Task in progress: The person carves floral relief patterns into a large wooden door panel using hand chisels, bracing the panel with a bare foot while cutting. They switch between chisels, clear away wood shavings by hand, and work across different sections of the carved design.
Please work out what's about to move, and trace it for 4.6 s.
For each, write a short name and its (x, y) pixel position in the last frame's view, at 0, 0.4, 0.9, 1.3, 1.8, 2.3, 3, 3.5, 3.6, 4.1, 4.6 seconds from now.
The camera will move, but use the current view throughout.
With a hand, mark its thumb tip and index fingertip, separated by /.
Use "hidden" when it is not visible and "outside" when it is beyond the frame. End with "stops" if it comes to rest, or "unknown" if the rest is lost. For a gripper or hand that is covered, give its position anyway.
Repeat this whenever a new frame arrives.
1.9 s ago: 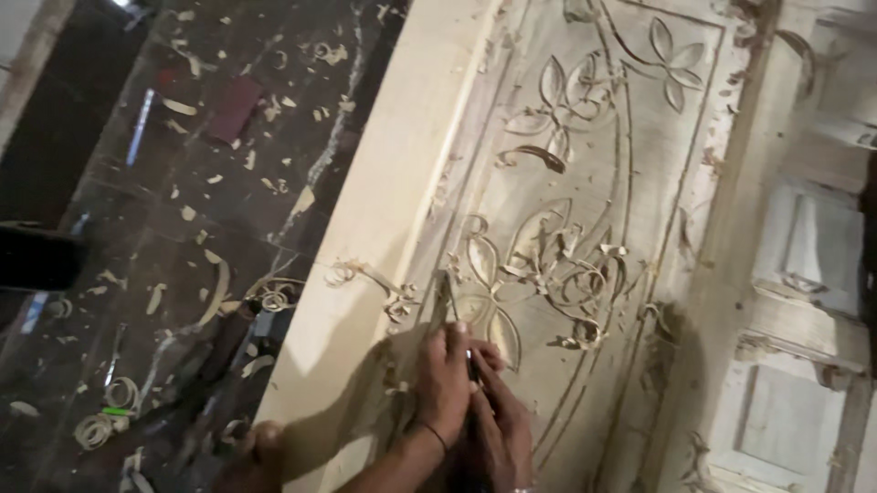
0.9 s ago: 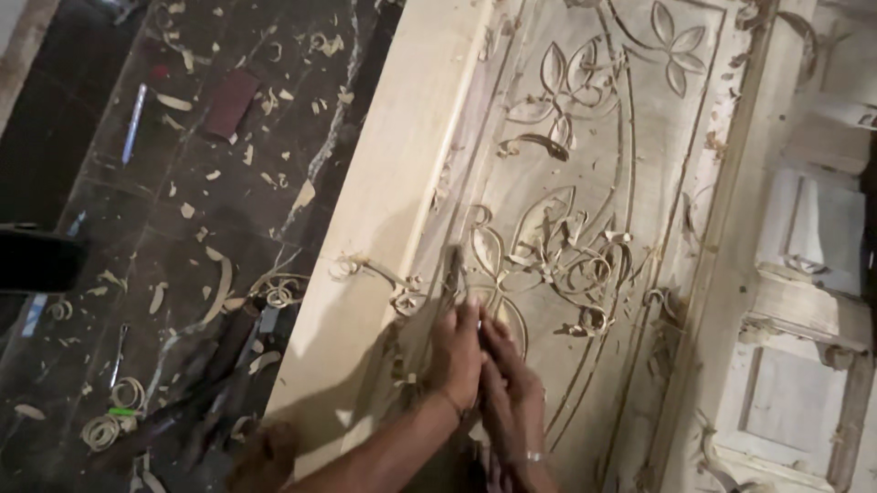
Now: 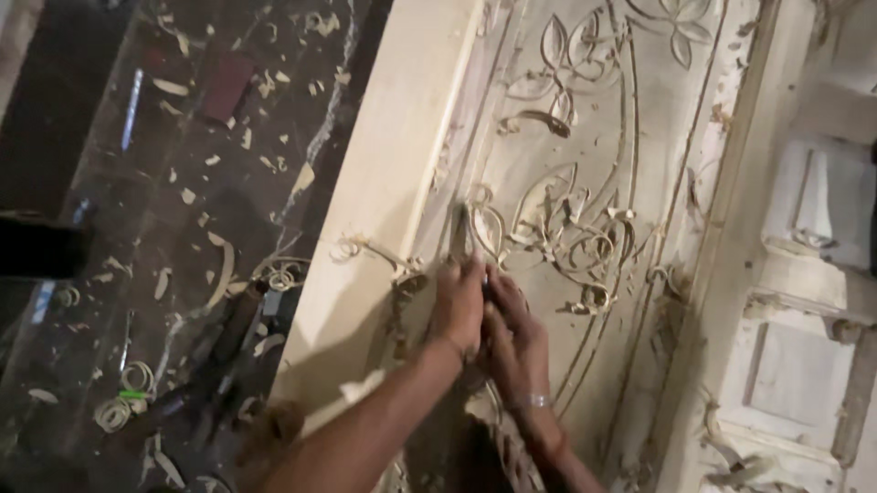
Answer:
dark-handled wood chisel: (480, 274) (484, 256) (485, 255) (483, 254) (488, 247) (489, 239) (489, 247) (491, 231) (490, 240) (496, 213) (492, 218)
left hand: (478, 254)/(491, 272) (478, 244)/(490, 262) (482, 238)/(493, 259) (482, 235)/(492, 247) (482, 233)/(494, 248) (485, 220)/(495, 233) (485, 227)/(499, 241) (486, 213)/(499, 229) (487, 213)/(494, 220) (490, 203)/(499, 217) (491, 197)/(500, 208)
right hand: (491, 314)/(493, 280) (492, 299)/(490, 269) (495, 295)/(493, 262) (493, 286)/(492, 256) (498, 284)/(496, 254) (498, 276)/(500, 246) (497, 279)/(497, 247) (500, 269)/(500, 237) (502, 269)/(501, 237) (503, 253)/(501, 221) (502, 244)/(503, 211)

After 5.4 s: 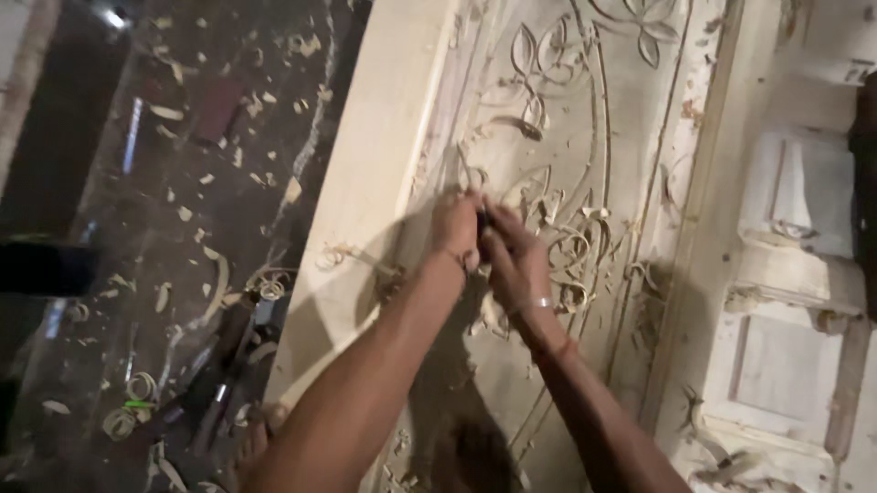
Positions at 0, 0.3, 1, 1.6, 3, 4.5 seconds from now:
dark-handled wood chisel: (478, 208) (468, 213) (489, 197) (579, 224) (476, 251) (480, 236)
left hand: (476, 181)/(485, 199) (469, 189)/(477, 193) (487, 177)/(498, 189) (567, 206)/(581, 229) (474, 226)/(459, 218) (475, 211)/(461, 207)
right hand: (487, 237)/(484, 209) (483, 239)/(483, 211) (496, 231)/(497, 202) (581, 250)/(576, 229) (492, 300)/(494, 275) (492, 276)/(492, 249)

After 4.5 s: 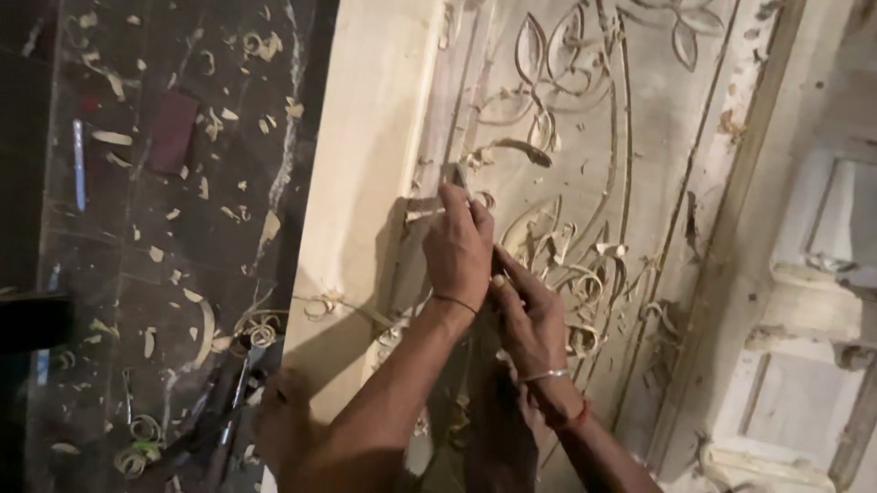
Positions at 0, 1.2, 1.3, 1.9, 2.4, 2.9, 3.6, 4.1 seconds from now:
dark-handled wood chisel: (481, 236) (484, 217) (481, 229) (484, 222) (487, 208) (494, 185) (494, 193) (498, 204)
left hand: (475, 207)/(460, 203) (482, 186)/(464, 181) (480, 189)/(461, 182) (481, 177)/(465, 165) (487, 172)/(469, 161) (485, 152)/(463, 132) (487, 154)/(469, 144) (489, 168)/(473, 162)
right hand: (495, 281)/(494, 248) (499, 269)/(495, 235) (500, 270)/(498, 237) (496, 259)/(497, 226) (501, 252)/(501, 220) (505, 240)/(502, 210) (507, 244)/(503, 213) (510, 247)/(505, 217)

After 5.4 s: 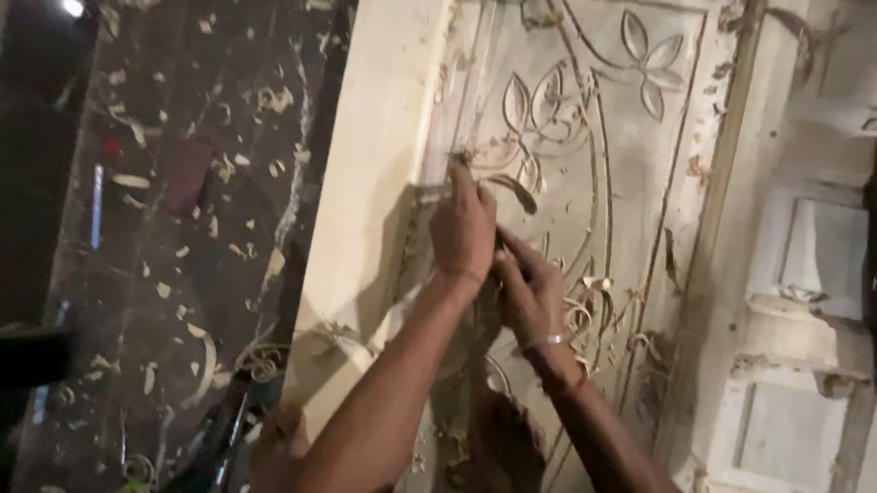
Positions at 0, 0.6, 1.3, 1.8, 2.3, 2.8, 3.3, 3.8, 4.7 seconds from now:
dark-handled wood chisel: (489, 222) (492, 205) (496, 201) (501, 165) (488, 222) (496, 210) (497, 197) (494, 191) (531, 186)
left hand: (483, 184)/(464, 173) (491, 180)/(477, 181) (500, 171)/(481, 175) (501, 145)/(486, 150) (493, 199)/(481, 208) (500, 185)/(483, 195) (497, 179)/(485, 189) (497, 164)/(481, 174) (492, 142)/(487, 162)
right hand: (499, 260)/(495, 232) (503, 239)/(498, 214) (509, 225)/(505, 200) (508, 208)/(502, 184) (503, 257)/(501, 231) (509, 244)/(505, 218) (505, 228)/(499, 206) (505, 220)/(502, 194) (535, 193)/(537, 154)

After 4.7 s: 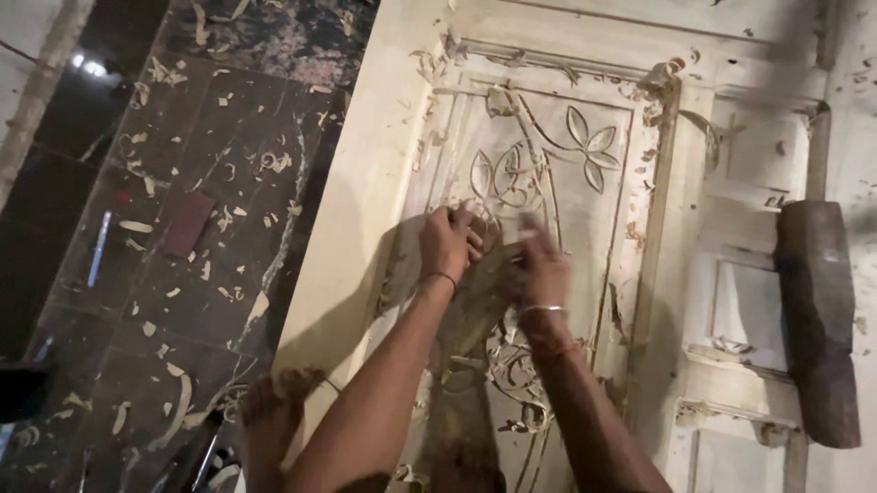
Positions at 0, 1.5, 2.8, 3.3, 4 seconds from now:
dark-handled wood chisel: (502, 244) (497, 250) (478, 256) (485, 255) (486, 257)
left hand: (469, 204)/(465, 221) (478, 246)/(470, 237) (480, 252)/(479, 271) (485, 246)/(481, 265) (489, 244)/(482, 264)
right hand: (505, 250)/(506, 216) (506, 285)/(506, 258) (488, 292)/(489, 263) (495, 291)/(497, 266) (493, 285)/(495, 261)

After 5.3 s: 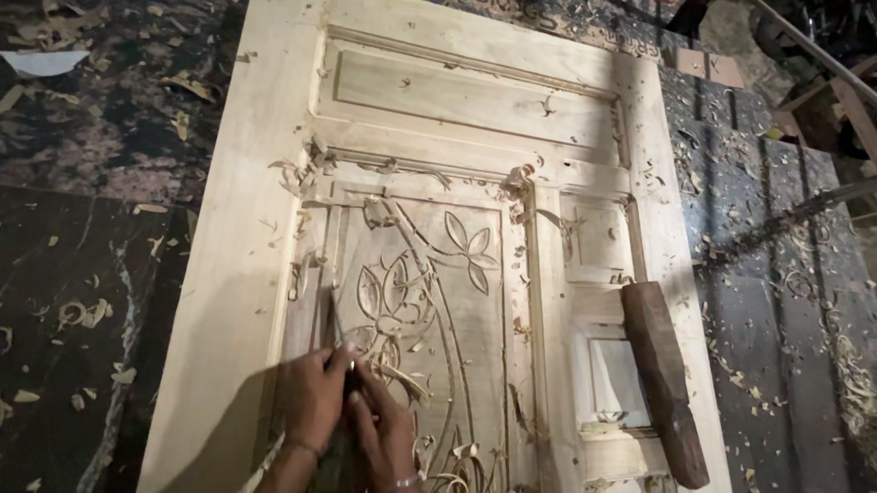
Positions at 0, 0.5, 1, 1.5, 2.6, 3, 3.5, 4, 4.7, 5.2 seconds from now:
dark-handled wood chisel: (347, 353) (357, 351) (384, 327) (372, 277) (350, 234) (351, 239) (344, 243) (294, 276) (382, 355) (402, 340)
left hand: (351, 344)/(346, 363) (341, 338)/(350, 315) (364, 323)/(377, 293) (378, 269)/(388, 269) (346, 247)/(351, 242) (350, 251)/(352, 244) (355, 250)/(362, 244) (319, 296)/(334, 296) (347, 349)/(350, 355) (272, 235)/(278, 202)
right hand: (356, 402)/(364, 367) (371, 382)/(369, 354) (409, 388)/(415, 336) (392, 271)/(379, 247) (335, 192)/(322, 169) (332, 201)/(321, 178) (234, 182)/(302, 202) (410, 217)/(385, 214) (427, 367)/(416, 355) (423, 384)/(404, 386)

